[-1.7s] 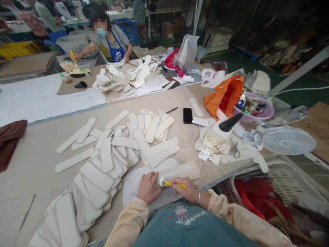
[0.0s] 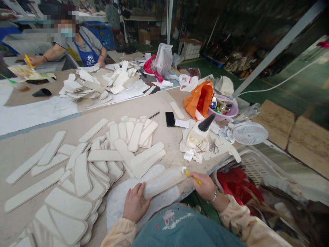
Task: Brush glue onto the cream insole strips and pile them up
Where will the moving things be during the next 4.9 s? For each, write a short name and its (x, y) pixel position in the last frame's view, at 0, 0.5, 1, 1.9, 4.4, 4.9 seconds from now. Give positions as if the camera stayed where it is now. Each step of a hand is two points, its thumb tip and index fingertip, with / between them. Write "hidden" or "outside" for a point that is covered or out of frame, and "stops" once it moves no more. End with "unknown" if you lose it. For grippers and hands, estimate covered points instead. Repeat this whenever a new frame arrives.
yellow glue brush: (191, 176) (177, 187) (161, 190) (172, 180) (193, 167) (188, 168)
cream insole padding strip: hidden hidden hidden hidden (179, 194) (168, 185)
left hand: (147, 198)/(145, 183) (148, 198)/(145, 183) (148, 199)/(145, 183) (148, 198)/(145, 184) (159, 201)/(158, 201) (147, 198)/(142, 199)
right hand: (191, 179)/(188, 179) (179, 189)/(176, 191) (162, 193)/(160, 196) (174, 181)/(171, 183) (192, 181)/(197, 177) (186, 177)/(191, 177)

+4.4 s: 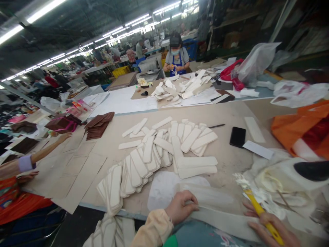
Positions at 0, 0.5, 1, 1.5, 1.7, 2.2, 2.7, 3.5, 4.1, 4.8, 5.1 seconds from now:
yellow glue brush: (260, 211) (249, 206) (240, 198) (241, 196) (241, 195) (241, 195) (235, 196) (233, 185) (243, 186) (248, 190) (248, 192)
cream insole base strip: (208, 197) (208, 197) (208, 197) (208, 197) (208, 197) (208, 197) (208, 197) (216, 188) (227, 193) (203, 176) (201, 176)
cream insole padding strip: (224, 222) (211, 203) (206, 195) (206, 194) (205, 194) (205, 193) (206, 192) (216, 187) (226, 191) (203, 175) (201, 175)
left hand: (199, 208)/(198, 208) (186, 197)/(182, 194) (183, 187)/(181, 182) (184, 186)/(182, 183) (184, 186)/(182, 183) (184, 185)/(181, 183) (185, 185)/(181, 183) (212, 176)/(205, 173) (221, 171)/(216, 165) (187, 160)/(184, 155) (184, 161)/(181, 157)
right hand: (250, 226)/(262, 228) (242, 214)/(250, 221) (233, 203)/(237, 206) (234, 201)/(237, 204) (234, 200)/(236, 202) (235, 203)/(233, 203) (234, 207)/(229, 205) (227, 196)/(238, 196) (234, 193)/(247, 195) (242, 199)/(251, 197) (240, 199)/(250, 199)

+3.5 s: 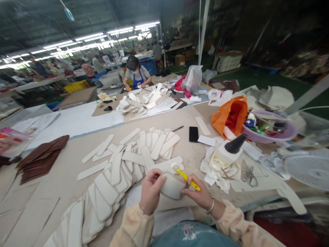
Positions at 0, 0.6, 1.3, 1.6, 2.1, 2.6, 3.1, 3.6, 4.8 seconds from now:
yellow glue brush: (186, 178) (190, 176) (195, 178) (195, 179) (202, 183) (178, 182) (174, 187) (203, 181) (151, 132)
cream insole base strip: (172, 187) (178, 187) (162, 179) (161, 180) (179, 199) (175, 196) (177, 195) (180, 199) (147, 159)
cream insole padding strip: (172, 185) (177, 186) (162, 178) (161, 179) (179, 197) (176, 195) (178, 194) (180, 198) (146, 159)
left hand: (164, 177)/(162, 176) (169, 170)/(168, 166) (147, 169)/(144, 165) (146, 171)/(143, 168) (160, 199)/(157, 202) (161, 199)/(158, 205) (162, 198)/(160, 203) (161, 198)/(158, 205) (140, 167)/(144, 172)
right hand: (183, 189)/(191, 186) (185, 185)/(193, 183) (192, 188)/(198, 182) (190, 188)/(197, 185) (200, 188)/(202, 188) (182, 198)/(179, 198) (172, 200)/(172, 196) (195, 187)/(199, 186) (149, 141)/(152, 140)

